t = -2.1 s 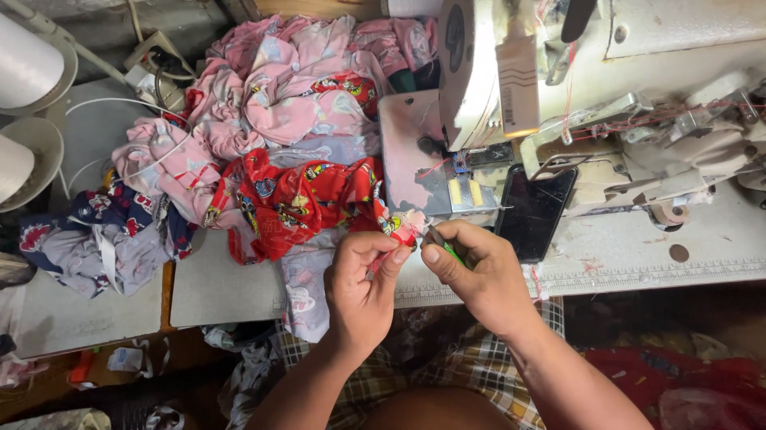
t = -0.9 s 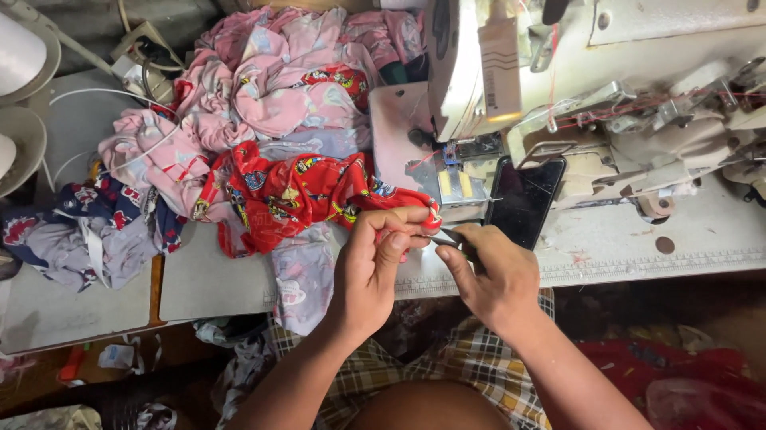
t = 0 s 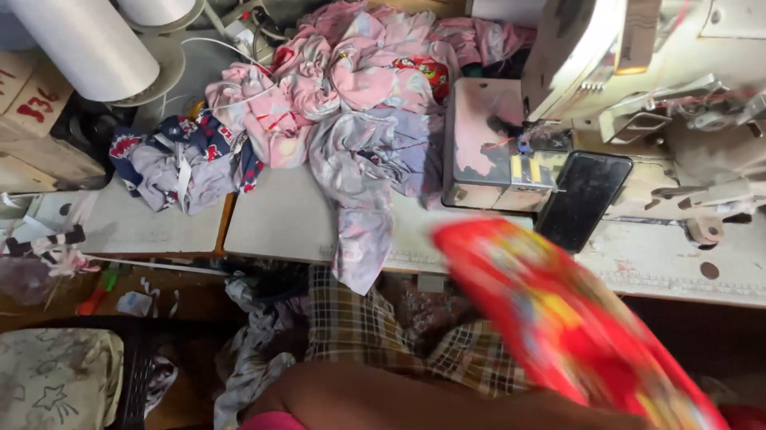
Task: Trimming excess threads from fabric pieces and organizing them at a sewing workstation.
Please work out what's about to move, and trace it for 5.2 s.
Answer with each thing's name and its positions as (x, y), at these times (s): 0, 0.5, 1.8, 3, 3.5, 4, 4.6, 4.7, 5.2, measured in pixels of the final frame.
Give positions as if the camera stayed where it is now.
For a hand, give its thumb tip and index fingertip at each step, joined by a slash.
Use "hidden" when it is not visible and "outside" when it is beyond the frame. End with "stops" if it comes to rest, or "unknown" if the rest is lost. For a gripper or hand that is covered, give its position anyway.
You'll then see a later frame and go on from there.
green thread snips: hidden hidden (663, 249) (663, 249) (663, 249) (650, 256) (692, 258) (699, 259) (735, 261)
pink floral garment with red trim: (383, 69) (383, 69) (386, 195) (361, 209) (370, 187) stops
left hand: (600, 362)/(580, 381) (410, 98)/(411, 94) (430, 281)/(453, 281) (386, 168)/(403, 136) (523, 282)/(514, 277) (541, 269)/(542, 267) (536, 269)/(538, 269) (535, 271)/(537, 270) (521, 303)/(521, 304)

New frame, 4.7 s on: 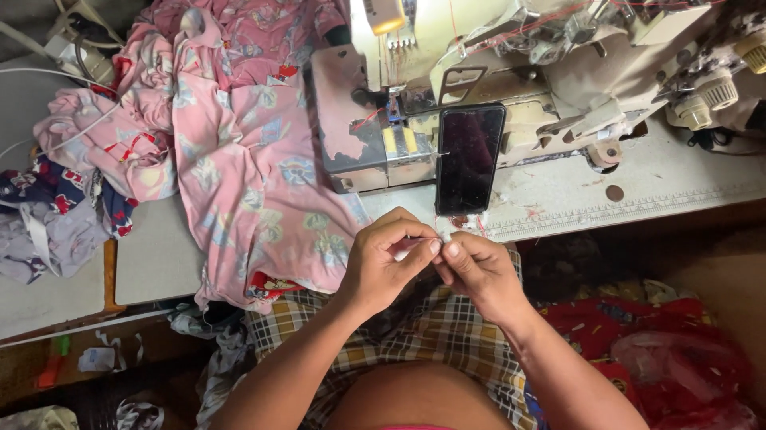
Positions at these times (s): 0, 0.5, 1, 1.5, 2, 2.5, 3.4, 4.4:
green thread snips: (612, 179) (646, 172) stops
pink floral garment with red trim: (263, 197) (253, 198) (252, 202) (261, 202) (260, 198) (266, 196) (257, 194) (282, 148)
left hand: (437, 243)/(440, 240) (434, 278)/(431, 280) (416, 291)/(405, 291) (345, 258)/(354, 269) (372, 288)/(373, 269) (358, 281)/(367, 263) (339, 282)/(343, 268) (393, 81)/(386, 84)
right hand: (450, 240)/(434, 262) (539, 216)/(545, 194) (421, 294)/(423, 286) (435, 262)/(433, 280) (405, 281)/(403, 291) (404, 299)/(401, 276) (413, 282)/(400, 266) (420, 166)/(403, 190)

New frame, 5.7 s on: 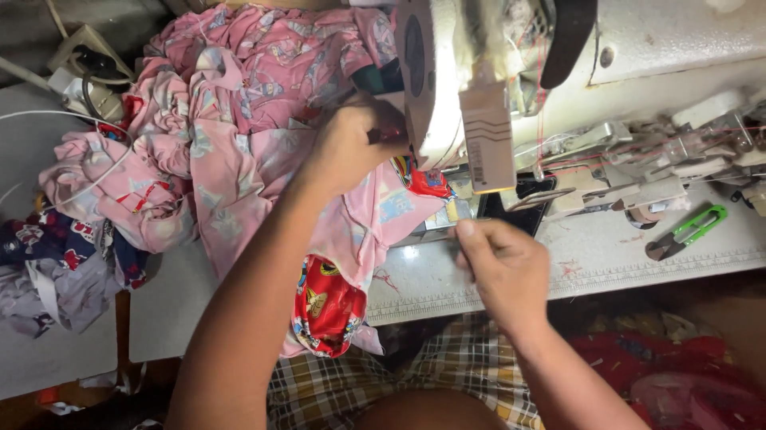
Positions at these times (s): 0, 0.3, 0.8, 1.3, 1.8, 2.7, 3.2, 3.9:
pink floral garment with red trim: (323, 221) (334, 228) (326, 260) (277, 244) (307, 239) (316, 237) (293, 231) (278, 227)
left hand: (421, 138)/(407, 132) (403, 170)/(403, 156) (392, 194)/(387, 193) (424, 225)/(407, 223) (250, 257)/(258, 217) (401, 227)/(394, 211) (386, 223)/(374, 225) (427, 267)/(402, 259)
right hand: (462, 220)/(450, 236) (464, 223)/(447, 196) (433, 227)/(423, 215) (409, 247)/(409, 250) (419, 315)/(419, 339) (420, 311)/(425, 328) (420, 253)/(411, 240) (410, 281)/(408, 281)

